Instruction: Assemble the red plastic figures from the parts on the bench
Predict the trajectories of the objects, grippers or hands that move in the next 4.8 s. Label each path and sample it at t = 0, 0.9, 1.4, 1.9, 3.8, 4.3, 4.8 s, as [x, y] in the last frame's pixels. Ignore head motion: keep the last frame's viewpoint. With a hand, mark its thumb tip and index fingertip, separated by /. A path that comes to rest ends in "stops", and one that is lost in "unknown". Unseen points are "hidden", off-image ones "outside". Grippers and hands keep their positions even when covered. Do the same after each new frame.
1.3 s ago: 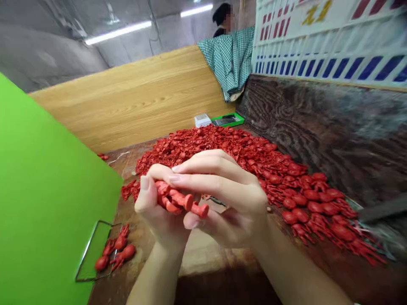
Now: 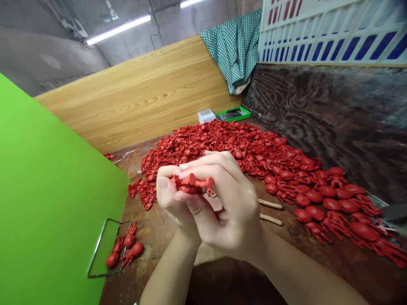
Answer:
red plastic figure: [191, 184] hidden hidden outside outside hidden hidden
pliers with tan handles: [262, 210] [262, 210] [235, 205] outside hidden [296, 274] [260, 244]
right hand: [181, 191]/[177, 189] [245, 164]/[241, 165] [242, 206]/[241, 201] outside unknown

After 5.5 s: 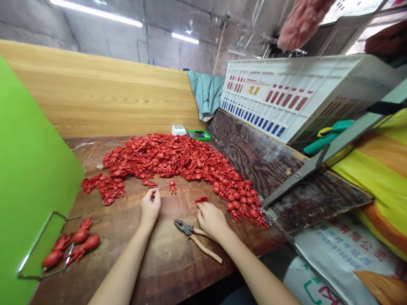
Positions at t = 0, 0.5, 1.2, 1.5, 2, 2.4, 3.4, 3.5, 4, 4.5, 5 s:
red figure half shell: [202, 200] [234, 222] [201, 203] [180, 211] [176, 200] [159, 197] [162, 178] [163, 174] [179, 163] [179, 164] [181, 165]
red figure half shell: [172, 186] [172, 186] [172, 186] [172, 186] [172, 186] [172, 186] [170, 180] [172, 176] [180, 172] stops
small red plastic sword: hidden hidden hidden hidden [218, 215] [229, 220] hidden hidden hidden hidden hidden
left hand: [159, 191]/[161, 190] [165, 192]/[166, 193] [172, 195]/[175, 197] [185, 206]/[184, 205] [176, 194]/[175, 194] [155, 186]/[156, 191] unknown
right hand: [200, 211]/[196, 205] [237, 227]/[236, 228] [204, 207]/[202, 203] [182, 211]/[181, 206] [218, 213]/[217, 213] [231, 222]/[229, 218] [170, 172]/[166, 169] [177, 169]/[170, 164] [184, 168]/[178, 160] [186, 168]/[179, 160] [188, 170]/[180, 162]

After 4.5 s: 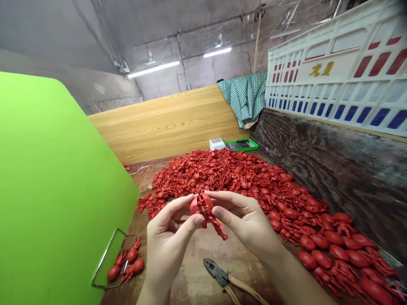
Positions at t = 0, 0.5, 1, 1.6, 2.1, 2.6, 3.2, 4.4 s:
red figure half shell: [197, 208] [201, 209] [202, 212] [200, 222] [204, 218] [214, 231] [211, 250] [219, 236]
red figure half shell: [209, 211] [210, 212] [210, 213] [210, 221] [209, 211] [214, 223] [212, 241] [220, 231]
left hand: [203, 213]/[194, 197] [203, 217]/[197, 199] [206, 220]/[201, 203] [207, 236]/[201, 218] [209, 228]/[197, 203] outside/[185, 189] outside/[206, 188] [235, 302]/[210, 194]
right hand: [209, 213]/[202, 196] [211, 216]/[203, 200] [212, 220]/[203, 207] [217, 233]/[208, 221] [210, 255]/[203, 203] [202, 253]/[196, 219] [199, 274]/[195, 250] [217, 257]/[200, 234]

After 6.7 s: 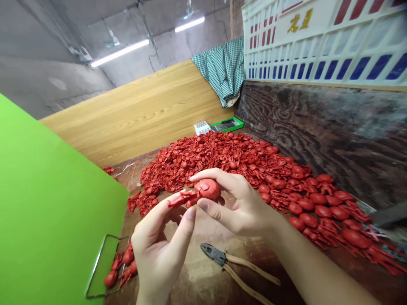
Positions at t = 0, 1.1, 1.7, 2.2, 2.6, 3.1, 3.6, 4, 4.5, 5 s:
red figure half shell: [200, 193] [215, 193] [192, 190] [191, 194] [196, 196] [195, 196] [186, 202] stops
red figure half shell: [203, 188] [217, 190] [195, 187] [194, 190] [198, 192] [197, 192] [189, 197] stops
left hand: [193, 209]/[187, 194] [202, 200]/[191, 193] [170, 200]/[182, 202] [170, 201]/[183, 204] [179, 205]/[192, 207] [180, 208]/[193, 208] [192, 210]/[185, 198] [196, 213]/[186, 198] [198, 213]/[189, 202] [189, 207]/[182, 194]
right hand: [195, 205]/[191, 187] [248, 152]/[216, 201] [200, 201]/[189, 176] [203, 199]/[186, 176] [198, 210]/[192, 193] [197, 206]/[191, 192] [193, 211]/[177, 188] [192, 212]/[181, 197] [190, 216]/[188, 197] [190, 215]/[186, 189]

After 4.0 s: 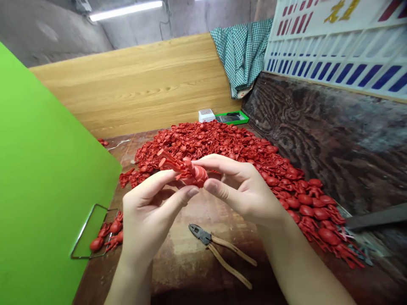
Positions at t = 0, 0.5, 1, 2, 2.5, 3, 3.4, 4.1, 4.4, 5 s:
red figure half shell: [191, 175] [191, 174] [189, 174] [194, 184] [192, 186] [194, 188] [196, 194] [193, 172] [192, 166] [195, 178]
red figure half shell: [196, 172] [198, 172] [197, 172] [201, 180] [200, 182] [203, 185] [199, 190] [197, 171] [197, 166] [201, 178]
left hand: [197, 190]/[188, 174] [198, 191]/[191, 178] [192, 181]/[186, 170] [196, 198]/[194, 167] [194, 198]/[191, 174] [202, 208]/[196, 180] [210, 206]/[197, 188] unknown
right hand: [198, 185]/[186, 170] [195, 188]/[191, 173] [196, 188]/[191, 164] [203, 195]/[189, 169] [200, 202]/[190, 167] [200, 208]/[186, 169] [198, 205]/[186, 170] unknown

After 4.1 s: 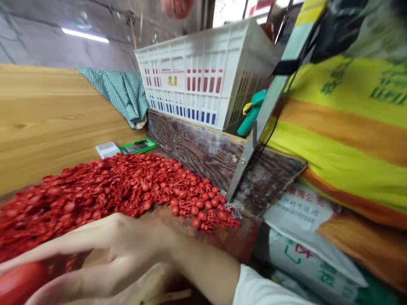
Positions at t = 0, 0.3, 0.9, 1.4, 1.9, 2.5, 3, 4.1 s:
red figure half shell: [17, 304] [25, 287] outside outside hidden hidden hidden hidden
red figure half shell: [31, 293] [39, 278] [41, 302] outside hidden hidden hidden outside

